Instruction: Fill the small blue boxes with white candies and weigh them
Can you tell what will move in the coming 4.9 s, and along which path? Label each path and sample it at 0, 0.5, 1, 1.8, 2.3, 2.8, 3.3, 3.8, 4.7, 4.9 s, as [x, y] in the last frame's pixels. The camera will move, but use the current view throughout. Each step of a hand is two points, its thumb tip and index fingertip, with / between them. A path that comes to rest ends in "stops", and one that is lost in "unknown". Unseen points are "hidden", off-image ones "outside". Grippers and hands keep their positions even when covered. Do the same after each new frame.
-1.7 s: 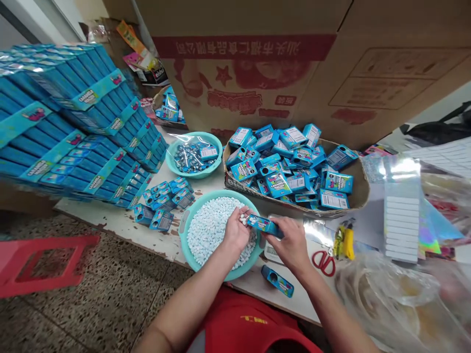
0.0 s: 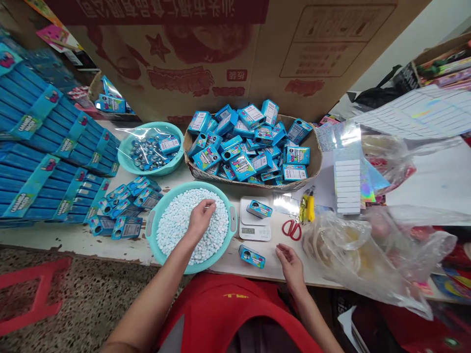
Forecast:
small blue candy box: [259, 209] [265, 210] [109, 241] [137, 223] stops
small blue candy box: [252, 257] [252, 257] [255, 238] [260, 211] [258, 209] [258, 209] [258, 207] [210, 225] [261, 211] [260, 211]
left hand: [216, 204]/[216, 202] [260, 214]/[264, 206] [115, 240]/[106, 238] [204, 217]/[198, 211] [186, 200]/[187, 206] [183, 194]/[185, 203] [188, 192]/[191, 205] [185, 195]/[194, 206] [221, 168]/[220, 156] [229, 156]/[230, 150]
right hand: [277, 248]/[278, 246] [276, 267]/[277, 250] unknown

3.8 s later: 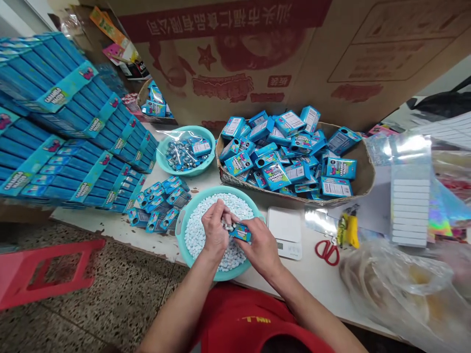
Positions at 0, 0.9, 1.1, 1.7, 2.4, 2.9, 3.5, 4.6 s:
small blue candy box: [240, 232] [293, 224] stops
small blue candy box: [267, 160] [267, 160] [268, 156] [239, 271] [250, 244] [237, 229] [234, 224] [254, 233]
left hand: [222, 200]/[229, 211] [254, 174]/[253, 162] [263, 162]/[265, 156] [227, 208]/[226, 202] [221, 207]/[221, 212] [217, 199]/[217, 204] [217, 193]/[220, 202] [229, 210]/[228, 207]
right hand: [238, 236]/[238, 225] [290, 226]/[296, 220] [290, 225]/[301, 216] [234, 287]/[242, 264] [245, 250]/[249, 240] [231, 234]/[233, 223] [230, 231]/[230, 219] [253, 240]/[259, 228]

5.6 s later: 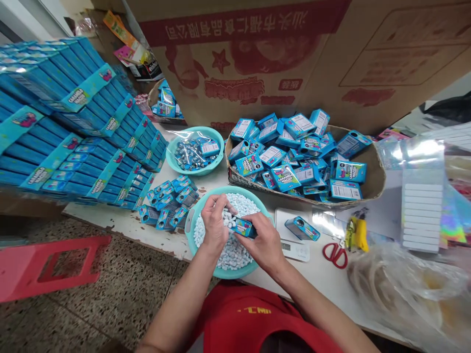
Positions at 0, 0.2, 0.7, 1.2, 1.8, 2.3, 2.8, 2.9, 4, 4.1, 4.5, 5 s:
small blue candy box: [244, 227] [243, 228] [245, 229] [243, 227] [311, 280] [293, 273] stops
handful of white candies: [228, 219] [230, 217] [233, 219] [233, 224] [233, 227] hidden hidden hidden hidden hidden hidden hidden
left hand: [225, 196]/[225, 205] [227, 194]/[227, 206] [230, 192]/[232, 205] [235, 195]/[235, 208] [232, 215]/[232, 214] [299, 219]/[299, 222] [294, 218]/[303, 219] [299, 218]/[301, 216] [289, 222]/[295, 221] [294, 220]/[301, 219] [263, 214]/[263, 215] [294, 226]/[304, 215]
right hand: [239, 233]/[240, 222] [239, 233]/[242, 222] [242, 231]/[244, 219] [236, 232]/[239, 219] [309, 285]/[313, 275] [291, 278]/[295, 269] stops

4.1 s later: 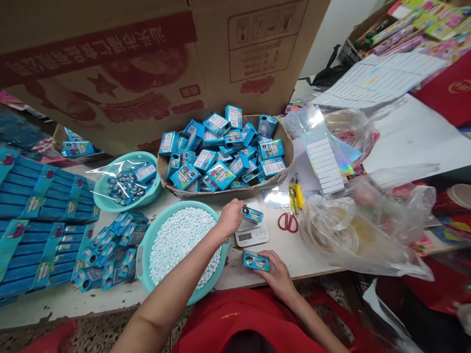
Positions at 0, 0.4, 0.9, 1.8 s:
small blue candy box: [252, 215] [252, 215] [253, 216] [145, 213]
small blue candy box: [256, 262] [255, 261] [257, 262] [259, 231]
left hand: [241, 212]/[247, 208] [211, 220]/[213, 221] [243, 217]/[248, 204] [149, 213]/[143, 210]
right hand: [255, 268]/[257, 255] [256, 267]/[258, 255] [256, 267]/[259, 256] [258, 237]/[263, 227]

